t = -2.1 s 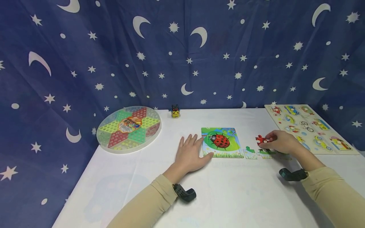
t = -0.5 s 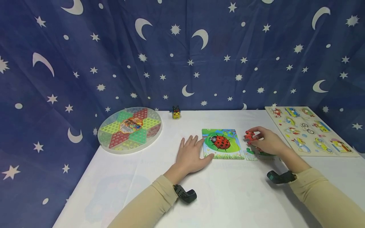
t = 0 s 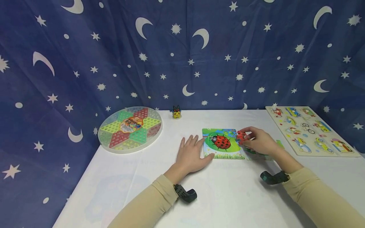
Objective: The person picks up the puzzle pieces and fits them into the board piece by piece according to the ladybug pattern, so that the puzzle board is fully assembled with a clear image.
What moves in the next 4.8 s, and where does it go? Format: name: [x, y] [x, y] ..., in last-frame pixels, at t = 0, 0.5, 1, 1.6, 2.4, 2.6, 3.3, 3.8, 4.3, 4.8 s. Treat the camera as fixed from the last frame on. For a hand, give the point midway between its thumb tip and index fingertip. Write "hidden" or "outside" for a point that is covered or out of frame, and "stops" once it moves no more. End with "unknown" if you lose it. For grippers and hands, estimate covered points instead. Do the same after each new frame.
red puzzle piece with black spots: [242, 137] [235, 138] [230, 139] [225, 140] [221, 141] stops
right hand: [240, 137] [233, 138] [229, 140] [225, 141] [221, 143] [220, 143] [219, 141] [225, 139] [235, 140] [246, 140]

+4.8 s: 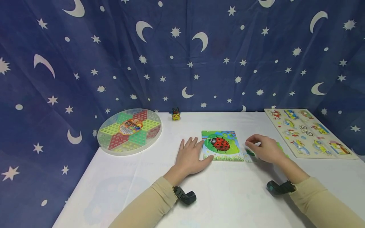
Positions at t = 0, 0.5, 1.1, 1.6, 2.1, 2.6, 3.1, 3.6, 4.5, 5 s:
red and green puzzle piece: [279, 146] hidden hidden [274, 145] [275, 146] [274, 146] [272, 143] [265, 140] [241, 140] [232, 141]
right hand: [245, 143] [254, 142] [263, 142] [269, 144] [277, 147] [276, 146] [275, 142] [267, 140] [241, 138] [231, 141]

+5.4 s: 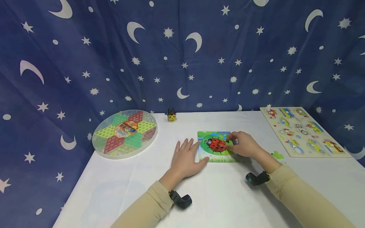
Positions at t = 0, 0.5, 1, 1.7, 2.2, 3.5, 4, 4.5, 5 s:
white and green corner puzzle piece: [245, 156] [245, 156] [245, 156] [245, 156] [245, 156] [242, 148] [232, 150] [230, 151] [223, 151]
right hand: [225, 144] [224, 145] [224, 147] [230, 140] [243, 151] [238, 149] [228, 149] [226, 152] [220, 152]

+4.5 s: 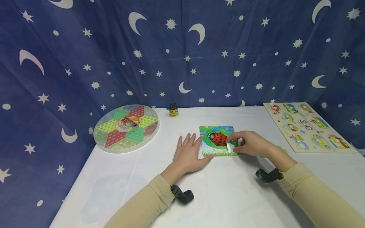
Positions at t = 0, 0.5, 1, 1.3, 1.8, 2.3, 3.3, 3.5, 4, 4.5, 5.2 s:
white and green corner puzzle piece: [233, 146] [226, 146] [217, 147] [213, 147] [210, 149] stops
right hand: [229, 147] [223, 147] [214, 147] [211, 147] [208, 147] [207, 150] [231, 145] [238, 144] [251, 141] [260, 141] [262, 152]

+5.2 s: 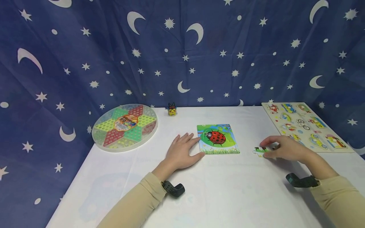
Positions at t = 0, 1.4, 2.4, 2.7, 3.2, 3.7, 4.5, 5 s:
puzzle piece with ladybug legs: [262, 151] [249, 147] [231, 144] [227, 145] [222, 146] [219, 146] stops
right hand: [260, 151] [245, 148] [230, 145] [225, 145] [220, 146] [218, 146] [216, 147] [220, 147]

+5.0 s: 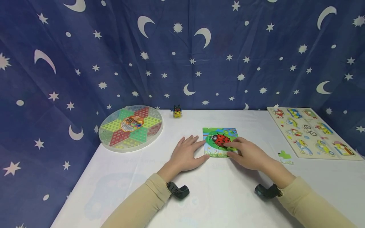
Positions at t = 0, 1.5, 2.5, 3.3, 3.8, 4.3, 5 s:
light green corner puzzle piece: [286, 157] [286, 157] [288, 157] [286, 157] [271, 155] [260, 152] [244, 150]
right hand: [225, 150] [266, 153] [280, 159] [280, 158] [265, 155] [255, 149] [240, 146]

